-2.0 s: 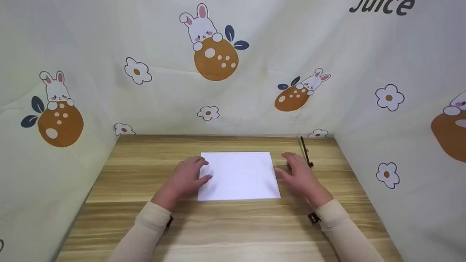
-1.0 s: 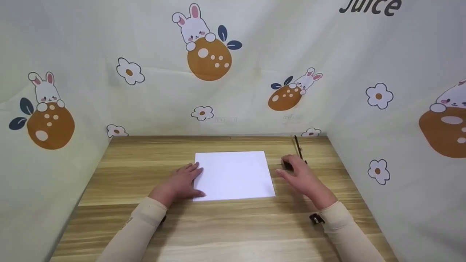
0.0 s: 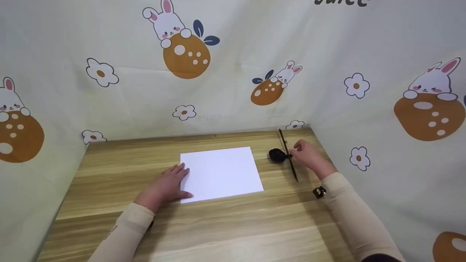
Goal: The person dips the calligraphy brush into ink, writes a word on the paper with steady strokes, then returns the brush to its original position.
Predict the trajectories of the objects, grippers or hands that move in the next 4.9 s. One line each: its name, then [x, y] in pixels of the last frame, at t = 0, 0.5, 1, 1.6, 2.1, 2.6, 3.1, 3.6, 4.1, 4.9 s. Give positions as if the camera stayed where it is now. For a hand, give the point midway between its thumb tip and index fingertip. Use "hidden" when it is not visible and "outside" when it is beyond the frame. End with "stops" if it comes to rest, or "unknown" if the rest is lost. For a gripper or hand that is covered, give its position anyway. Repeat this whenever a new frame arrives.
dark calligraphy brush: [288, 154] [288, 154] [288, 154] [289, 154] [291, 150] [298, 140] [298, 136] [297, 134] [295, 129] [291, 129]
right hand: [289, 151] [288, 152] [286, 155] [287, 155] [288, 152] [294, 141] [294, 141] [291, 138] [287, 136] [283, 137]

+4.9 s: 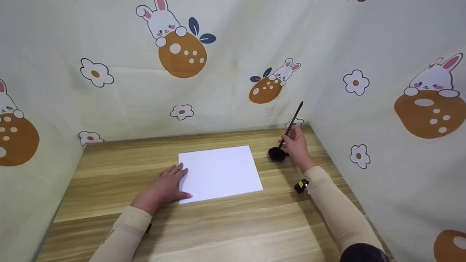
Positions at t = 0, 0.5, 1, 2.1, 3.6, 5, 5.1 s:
dark calligraphy brush: [290, 127] [288, 129] [288, 127] [291, 127] [293, 125] [287, 121] [282, 121]
right hand: [282, 135] [281, 136] [282, 135] [284, 133] [287, 131] [279, 127] [275, 127]

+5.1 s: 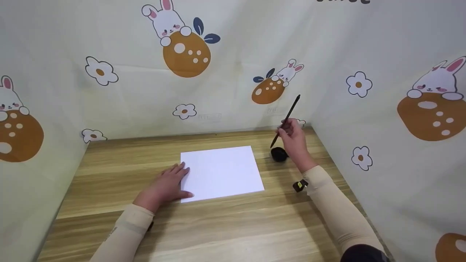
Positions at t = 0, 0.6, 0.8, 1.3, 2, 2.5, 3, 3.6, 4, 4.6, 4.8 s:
dark calligraphy brush: [285, 122] [257, 124] [249, 124] [231, 127] [207, 131] [199, 134] [196, 136] [193, 139] [192, 142] stops
right hand: [277, 128] [250, 131] [242, 131] [223, 135] [200, 140] [193, 141] [191, 142] [188, 146] [187, 149] [188, 153] [188, 154]

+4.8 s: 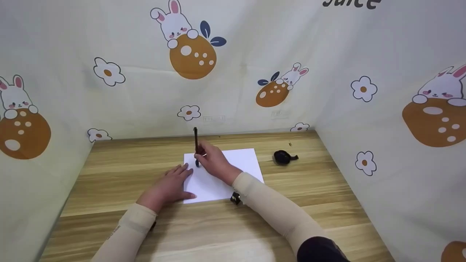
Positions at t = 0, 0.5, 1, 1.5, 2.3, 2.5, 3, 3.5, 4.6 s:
dark calligraphy brush: [197, 147] [197, 151] [196, 155] [197, 157] [196, 162] [195, 163] [195, 164] [196, 164] [208, 144]
right hand: [192, 155] [192, 159] [192, 163] [193, 166] [191, 172] [191, 173] [192, 175] [191, 176] [200, 152]

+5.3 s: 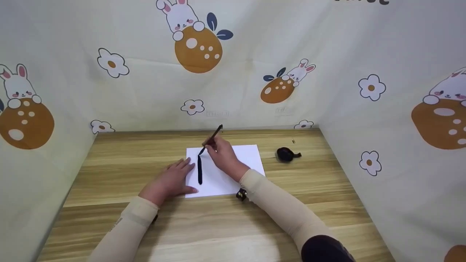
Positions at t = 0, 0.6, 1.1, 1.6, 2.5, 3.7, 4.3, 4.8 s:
dark calligraphy brush: [210, 140] [210, 142] [210, 143] [211, 144] [213, 148] [216, 153] stops
right hand: [203, 146] [203, 148] [203, 150] [203, 152] [206, 156] [209, 163] [209, 166] [209, 168]

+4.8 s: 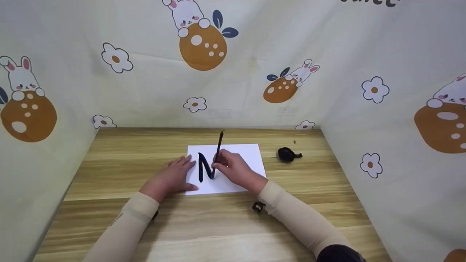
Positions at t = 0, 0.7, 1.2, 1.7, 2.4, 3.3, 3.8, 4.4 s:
dark calligraphy brush: [217, 154] [217, 150] [217, 145] [213, 144] [212, 137] [211, 132] stops
right hand: [210, 165] [210, 163] [210, 158] [207, 155] [206, 149] [206, 142] [205, 139] [205, 138]

